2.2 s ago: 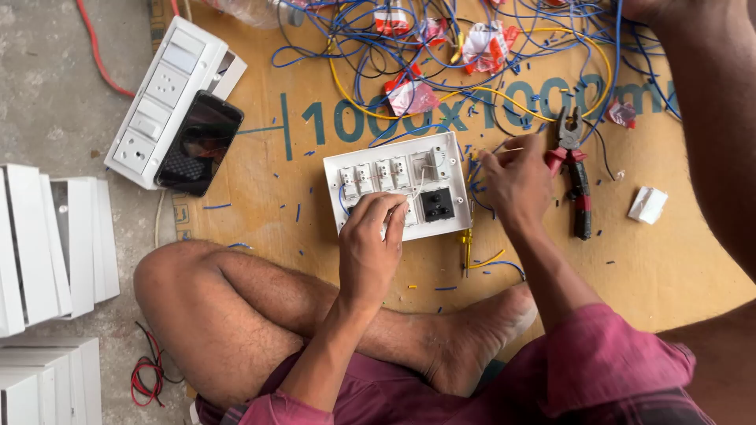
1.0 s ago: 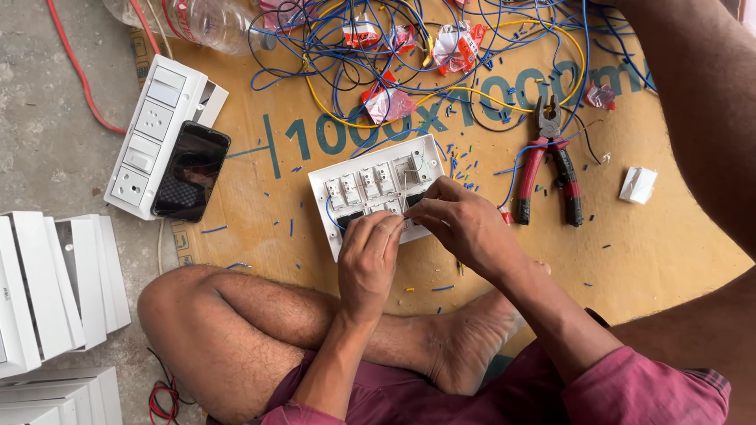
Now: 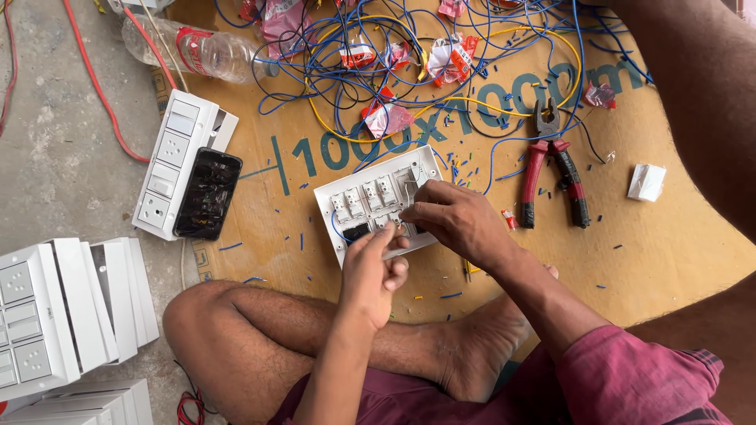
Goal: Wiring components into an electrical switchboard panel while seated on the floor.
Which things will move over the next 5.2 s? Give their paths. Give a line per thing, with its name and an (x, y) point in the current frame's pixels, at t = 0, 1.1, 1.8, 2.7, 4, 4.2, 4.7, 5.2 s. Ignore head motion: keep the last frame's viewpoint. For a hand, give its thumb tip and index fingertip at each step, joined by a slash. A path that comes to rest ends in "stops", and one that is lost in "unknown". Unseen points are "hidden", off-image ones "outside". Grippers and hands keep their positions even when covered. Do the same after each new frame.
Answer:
long blue wire: (495, 146) (485, 156) (484, 155) (486, 153) (486, 155) (478, 161) (471, 171) (466, 168)
left hand: (388, 225)/(399, 236) (398, 227)/(402, 236) (401, 229)/(398, 233) (403, 225)/(406, 231) (398, 235)/(396, 226) (395, 233)/(396, 234) (394, 226)/(398, 230) (389, 222)/(383, 227)

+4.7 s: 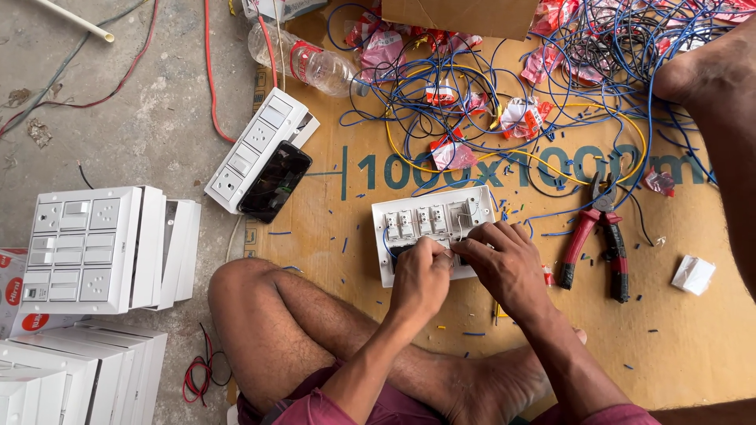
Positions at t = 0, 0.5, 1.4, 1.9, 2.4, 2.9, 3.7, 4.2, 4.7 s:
yellow screwdriver: (496, 312) (496, 312) (496, 312) (496, 312) (496, 312) (496, 312) (503, 233) (498, 237) (493, 246)
long blue wire: (528, 220) (526, 215) (413, 206) (386, 224) (388, 214) (389, 216) (388, 206) stops
left hand: (440, 253)/(442, 258) (441, 247)/(433, 250) (457, 250)/(457, 258) (448, 263)/(458, 243) (439, 253)/(442, 246) (440, 253)/(438, 252) (439, 249)/(437, 251) stops
right hand: (463, 257)/(457, 246) (475, 253)/(472, 240) (432, 220)/(417, 197) (419, 218)/(406, 193) (505, 210)/(507, 198) (530, 257)/(531, 237) (490, 236)/(492, 218) (486, 240)/(483, 222) (473, 252)/(466, 229)

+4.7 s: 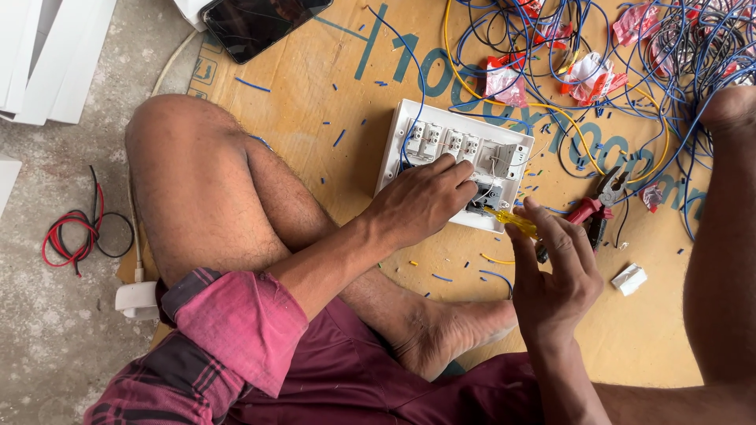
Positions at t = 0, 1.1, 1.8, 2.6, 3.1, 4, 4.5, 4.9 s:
right hand: (511, 226)/(531, 202) (518, 227)/(538, 197) (525, 223)/(550, 190) (533, 223)/(539, 188) (518, 218)/(529, 190) (518, 221)/(528, 193) (522, 218)/(535, 198) (518, 221)/(531, 204)

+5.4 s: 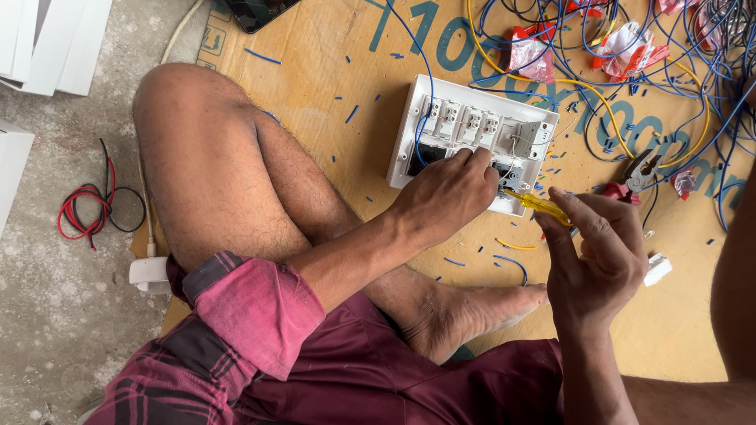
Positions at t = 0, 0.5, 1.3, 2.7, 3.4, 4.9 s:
yellow screwdriver: (536, 203) (541, 206) (532, 205) (541, 207) (544, 210) (548, 217)
left hand: (470, 187)/(470, 186) (473, 185)/(473, 185) (477, 185)/(471, 183) (487, 184)/(480, 180) (484, 188)/(483, 178) (486, 200)/(488, 193)
right hand: (538, 216)/(557, 197) (534, 203)/(555, 198) (541, 210)/(554, 186) (545, 213)/(554, 170) (543, 214)/(563, 180) (539, 217)/(557, 201)

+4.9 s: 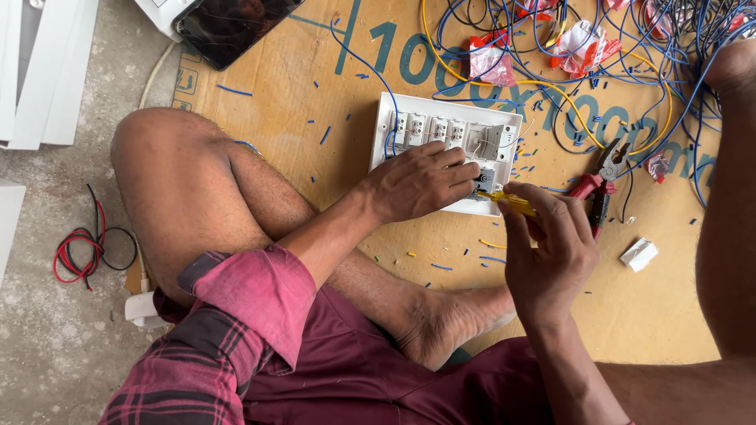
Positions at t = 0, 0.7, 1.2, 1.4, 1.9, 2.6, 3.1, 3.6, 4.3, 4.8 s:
yellow screwdriver: (510, 201) (515, 201) (512, 199) (507, 198) (501, 205) (512, 198) (516, 197) (508, 203) (503, 200) (492, 195)
right hand: (502, 202)/(515, 184) (506, 203)/(523, 178) (510, 208)/(532, 167) (511, 207)/(517, 183) (494, 208)/(507, 198) (496, 195)/(525, 186) (497, 195)/(535, 186) (501, 211)/(510, 179) (490, 204)/(501, 191) (492, 205)/(507, 193)

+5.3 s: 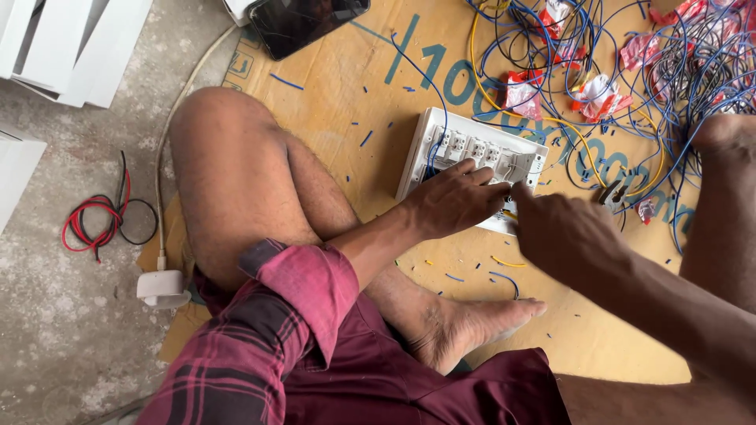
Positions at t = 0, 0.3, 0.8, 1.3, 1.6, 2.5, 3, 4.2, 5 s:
yellow screwdriver: (510, 216) (509, 212) (511, 213) (516, 214) (519, 215) (510, 214) (505, 213) (543, 233) hidden
long blue wire: (445, 119) (448, 118) (452, 119) (453, 119) (450, 121) (447, 122) (447, 121) (448, 131) (465, 148)
left hand: (490, 207)/(488, 204) (490, 204)/(487, 203) (492, 206)/(487, 205) (492, 207)/(485, 206) (490, 210)/(490, 205) (489, 207)/(490, 203) (487, 207)/(489, 203) (486, 215)/(481, 213) (437, 201)/(448, 197)
right hand: (526, 225)/(533, 210) (534, 233)/(520, 212) (536, 243)/(523, 218) (536, 246)/(531, 228) (537, 215)/(545, 233) (539, 236)/(526, 218) (528, 232)/(519, 221) (544, 245)/(544, 230) (500, 292)/(492, 256)

